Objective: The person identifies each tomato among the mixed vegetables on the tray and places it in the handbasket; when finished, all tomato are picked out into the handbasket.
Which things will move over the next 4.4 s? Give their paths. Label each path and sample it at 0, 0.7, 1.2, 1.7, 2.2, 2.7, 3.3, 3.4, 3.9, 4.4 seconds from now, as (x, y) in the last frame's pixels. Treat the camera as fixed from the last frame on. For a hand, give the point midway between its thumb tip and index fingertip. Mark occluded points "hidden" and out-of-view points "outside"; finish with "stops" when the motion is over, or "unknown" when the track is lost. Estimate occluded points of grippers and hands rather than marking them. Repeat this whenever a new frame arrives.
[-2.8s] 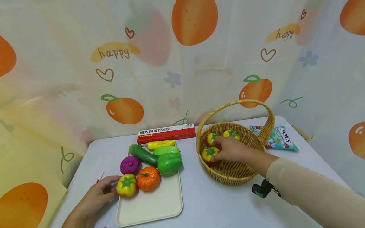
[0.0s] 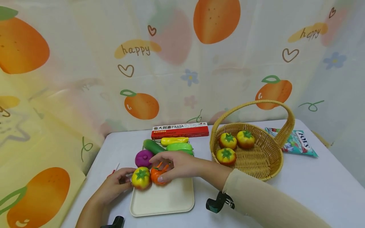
yellow-red tomato with green top: (141, 178) (142, 178) (141, 178) (141, 182) (138, 180) (143, 178) (161, 181) (165, 181) (200, 178) (227, 159)
right hand: (150, 171) (133, 173) (134, 178) (135, 182) (133, 179) (138, 177) (155, 179) (159, 179) (195, 174) (222, 156)

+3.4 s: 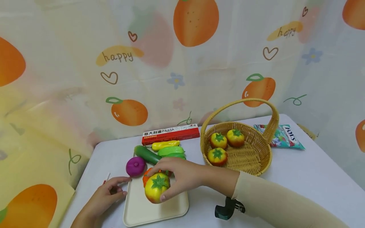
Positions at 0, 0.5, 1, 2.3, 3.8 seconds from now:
yellow-red tomato with green top: (157, 187) (193, 180) (218, 159) (235, 151) (237, 159)
right hand: (150, 187) (186, 178) (212, 157) (228, 150) (230, 157)

